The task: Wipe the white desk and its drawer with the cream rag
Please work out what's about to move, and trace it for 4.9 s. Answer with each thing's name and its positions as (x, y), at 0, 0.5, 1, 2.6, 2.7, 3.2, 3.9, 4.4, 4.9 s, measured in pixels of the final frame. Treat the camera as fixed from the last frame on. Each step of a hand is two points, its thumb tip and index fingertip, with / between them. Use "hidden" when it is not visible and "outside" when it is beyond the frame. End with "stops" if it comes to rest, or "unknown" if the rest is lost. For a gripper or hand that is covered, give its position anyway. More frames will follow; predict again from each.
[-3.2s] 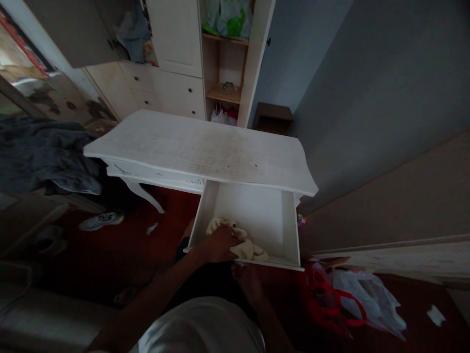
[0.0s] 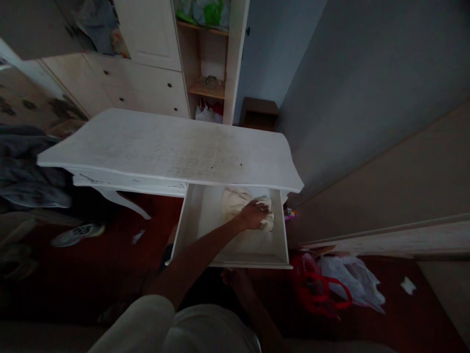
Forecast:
cream rag: (246, 208) (241, 227) (205, 227) (213, 235) (202, 233) (190, 131) (204, 153) stops
left hand: (262, 223)/(268, 213) (251, 253)/(260, 250) (209, 251)/(219, 241) (202, 243)/(207, 224) (197, 234)/(201, 214) (190, 121)/(184, 112) (203, 162)/(193, 141) (194, 167)/(190, 149) (194, 166)/(190, 149)
right hand: (232, 264)/(225, 268) (232, 265)/(227, 270) (233, 266)/(227, 267) (233, 264)/(227, 266) (233, 264)/(227, 265) (233, 262)/(226, 266) (232, 262)/(227, 266) (230, 260)/(226, 264) (235, 251)/(228, 258)

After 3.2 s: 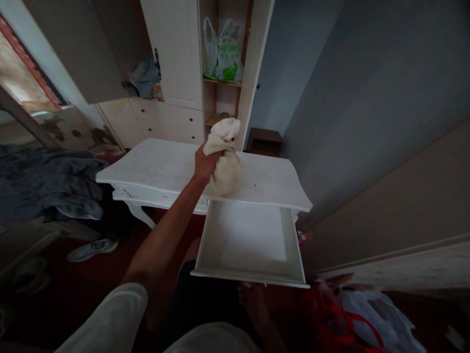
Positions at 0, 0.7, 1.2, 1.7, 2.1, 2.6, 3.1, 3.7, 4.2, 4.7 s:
cream rag: (223, 159) (226, 175) (225, 175) (225, 175) (225, 175) (225, 175) (225, 175) (225, 175) (226, 175) (228, 192)
white desk drawer: (250, 241) (250, 241) (249, 239) (252, 237) (252, 229) (252, 215) (252, 210) stops
left hand: (224, 152)/(219, 145) (224, 182)/(216, 165) (216, 186)/(213, 171) (216, 186)/(213, 171) (216, 186)/(213, 171) (216, 186)/(213, 171) (216, 186)/(213, 172) (216, 186)/(213, 172) (223, 177)/(214, 176) (216, 195)/(212, 186)
right hand: (251, 279)/(243, 284) (250, 278)/(245, 285) (249, 276)/(244, 281) (253, 266)/(246, 274) (257, 251)/(248, 256) (254, 220)/(247, 225) (253, 205)/(247, 210) (277, 196)/(276, 203) (290, 189)/(290, 192) (291, 189)/(292, 192)

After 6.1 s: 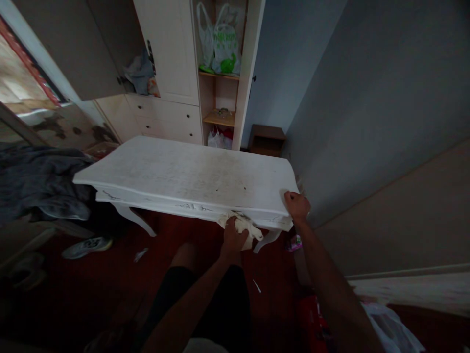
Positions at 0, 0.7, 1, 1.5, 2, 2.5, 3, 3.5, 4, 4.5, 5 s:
cream rag: (244, 229) (252, 227) (258, 232) (266, 228) (253, 234) (191, 224) (198, 149) (229, 174) (222, 175) stops
left hand: (245, 232)/(239, 218) (252, 238)/(253, 222) (257, 239)/(255, 223) (280, 235)/(289, 229) (245, 238)/(251, 232) (187, 227)/(186, 216) (192, 160)/(184, 141) (226, 184)/(223, 166) (194, 175)/(200, 175) (192, 177)/(196, 182) (193, 178)/(196, 183)

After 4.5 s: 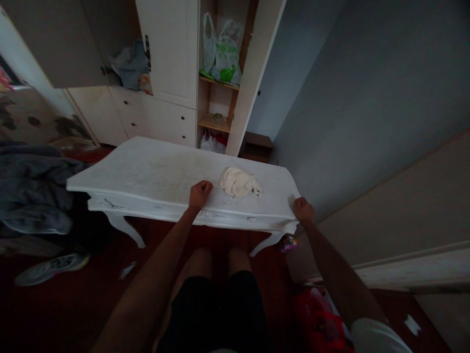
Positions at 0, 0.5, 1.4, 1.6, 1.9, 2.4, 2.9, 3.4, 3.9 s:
cream rag: (239, 182) (239, 182) (239, 182) (233, 179) (246, 181) (286, 189) stops
left hand: (209, 184)/(212, 189) (211, 184)/(212, 190) (211, 186)/(212, 188) (212, 187)/(213, 190) (212, 187)/(213, 190) (211, 187)/(212, 190) (240, 225)/(241, 227) (249, 219)/(254, 222) (250, 235)/(254, 239)
right hand: (298, 200)/(296, 202) (296, 201)/(293, 205) (245, 183)/(258, 168) (232, 189)/(239, 174) (251, 186)/(255, 180) (290, 194)/(296, 190) stops

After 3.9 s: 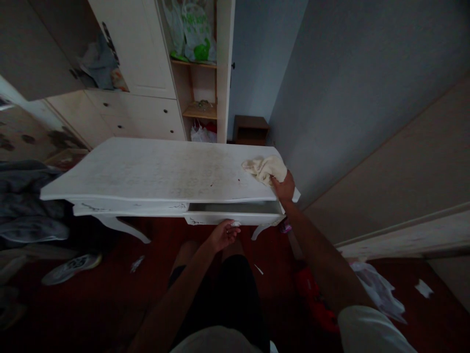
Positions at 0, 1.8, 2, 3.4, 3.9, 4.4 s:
cream rag: (266, 170) (269, 181) (271, 202) hidden (212, 213) hidden
white desk drawer: (235, 214) (237, 243) (236, 244) (237, 244) stops
left hand: (234, 222)/(237, 225) (243, 288)/(243, 289) (241, 289)/(242, 290) stops
right hand: (272, 176)/(280, 170) (275, 186)/(282, 180) (279, 210)/(285, 202) unknown

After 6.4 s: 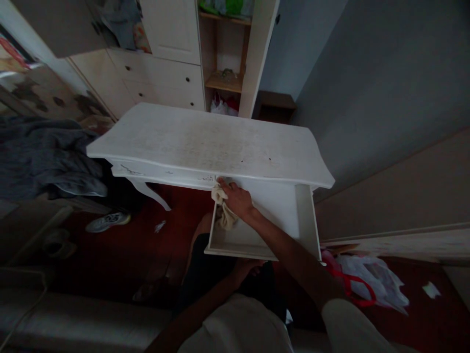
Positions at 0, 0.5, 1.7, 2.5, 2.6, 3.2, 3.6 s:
cream rag: (223, 206) (219, 238) (283, 240) (282, 204) (282, 205) (271, 205) (268, 230)
white desk drawer: (265, 219) (265, 219) (257, 221) (255, 221) (254, 222) (258, 221) (260, 220)
right hand: (226, 195)/(220, 179) (222, 238)/(207, 231) (312, 260)/(291, 253) (290, 199)/(284, 204) (288, 198)/(283, 202) (277, 211)/(278, 198) (279, 236)/(274, 226)

